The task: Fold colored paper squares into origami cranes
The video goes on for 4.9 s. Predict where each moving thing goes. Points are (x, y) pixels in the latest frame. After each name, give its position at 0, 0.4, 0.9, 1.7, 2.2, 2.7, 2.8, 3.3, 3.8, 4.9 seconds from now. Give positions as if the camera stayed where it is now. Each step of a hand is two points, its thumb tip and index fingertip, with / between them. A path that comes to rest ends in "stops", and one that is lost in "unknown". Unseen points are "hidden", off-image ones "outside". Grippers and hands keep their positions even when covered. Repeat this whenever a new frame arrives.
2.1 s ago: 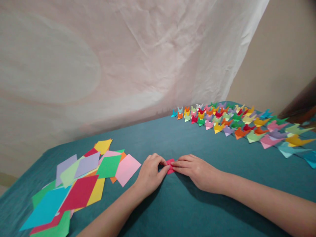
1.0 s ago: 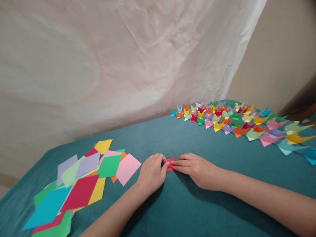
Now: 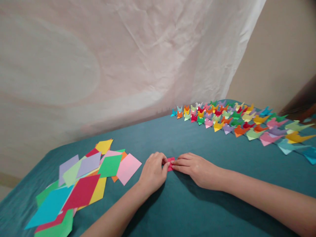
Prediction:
left hand: (167, 163)/(168, 165) (167, 162)/(165, 155) (165, 167)/(170, 159) (174, 183)/(171, 167) (173, 181)/(169, 166) (172, 180)/(170, 167) (173, 182)/(170, 167) (174, 180)/(169, 165) (173, 179)/(169, 166) (174, 184)/(172, 168)
right hand: (183, 173)/(171, 170) (184, 172)/(170, 169) (183, 173)/(170, 170) (183, 173)/(170, 169) (183, 173)/(172, 171) (184, 173)/(173, 172) (184, 173)/(173, 172) (184, 173)/(172, 172) (183, 172)/(174, 173) (173, 160)/(167, 161)

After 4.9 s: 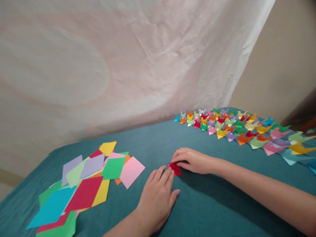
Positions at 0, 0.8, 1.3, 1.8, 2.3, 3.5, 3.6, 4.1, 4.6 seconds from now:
left hand: (179, 189)/(176, 173) (177, 186)/(177, 169) (179, 189)/(182, 175) (179, 192)/(182, 177) (179, 193)/(182, 178) (184, 197)/(185, 177) (184, 197)/(185, 177) (185, 199)/(186, 177) (187, 199)/(185, 177)
right hand: (178, 164)/(172, 166) (179, 166)/(179, 167) stops

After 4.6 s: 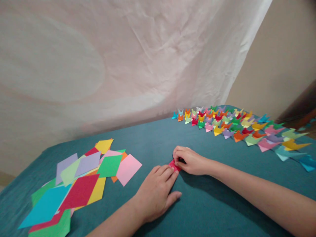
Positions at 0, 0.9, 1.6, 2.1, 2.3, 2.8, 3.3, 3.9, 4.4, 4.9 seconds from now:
red folded origami paper: (175, 167) (175, 167) (175, 167) (175, 167) (175, 167) (174, 167) (175, 166) (174, 166) (170, 169) (163, 165)
left hand: (183, 195)/(182, 174) (179, 193)/(181, 174) (178, 196)/(180, 175) (177, 201)/(181, 181) (178, 200)/(183, 182) (179, 199)/(184, 187) (173, 184)/(180, 175) (171, 181)/(177, 172) (168, 175)/(168, 159) (162, 164)/(163, 159)
right hand: (178, 162)/(177, 165) (177, 160)/(177, 160) (175, 161)/(177, 160) (175, 161)/(177, 160) (175, 161)/(178, 160) (174, 161)/(177, 160) (175, 157)/(178, 159) (178, 166)/(179, 162) (174, 169)/(171, 164) (169, 168)/(170, 171)

